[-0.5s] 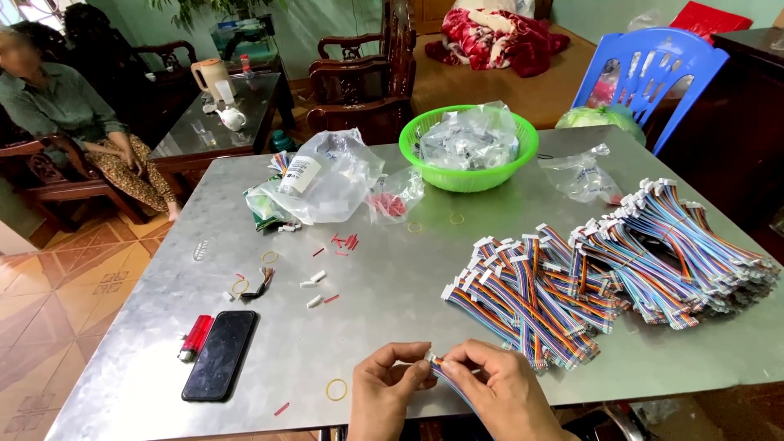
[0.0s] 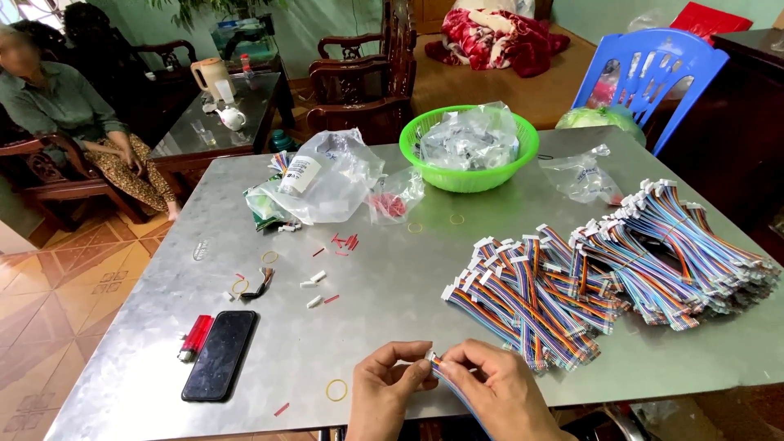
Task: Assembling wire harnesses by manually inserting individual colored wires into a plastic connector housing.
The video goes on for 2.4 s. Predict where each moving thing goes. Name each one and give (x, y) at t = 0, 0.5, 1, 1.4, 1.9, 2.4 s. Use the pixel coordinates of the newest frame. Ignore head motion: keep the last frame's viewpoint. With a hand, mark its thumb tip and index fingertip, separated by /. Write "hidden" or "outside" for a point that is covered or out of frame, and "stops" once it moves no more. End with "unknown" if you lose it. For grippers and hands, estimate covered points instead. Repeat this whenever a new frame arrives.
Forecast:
multicolored ribbon wire with white connector: (448, 377) (448, 378) (444, 373) (442, 371) (436, 363) (431, 370)
left hand: (429, 362)/(430, 347) (427, 362)/(430, 349) (429, 364)/(432, 352) (432, 366)/(434, 353) (421, 360)/(421, 345) (423, 349)/(427, 365)
right hand: (445, 364)/(444, 377) (444, 365)/(445, 377) (443, 364)/(444, 377) (443, 364)/(449, 377) (435, 371)/(431, 369) (431, 374)/(435, 382)

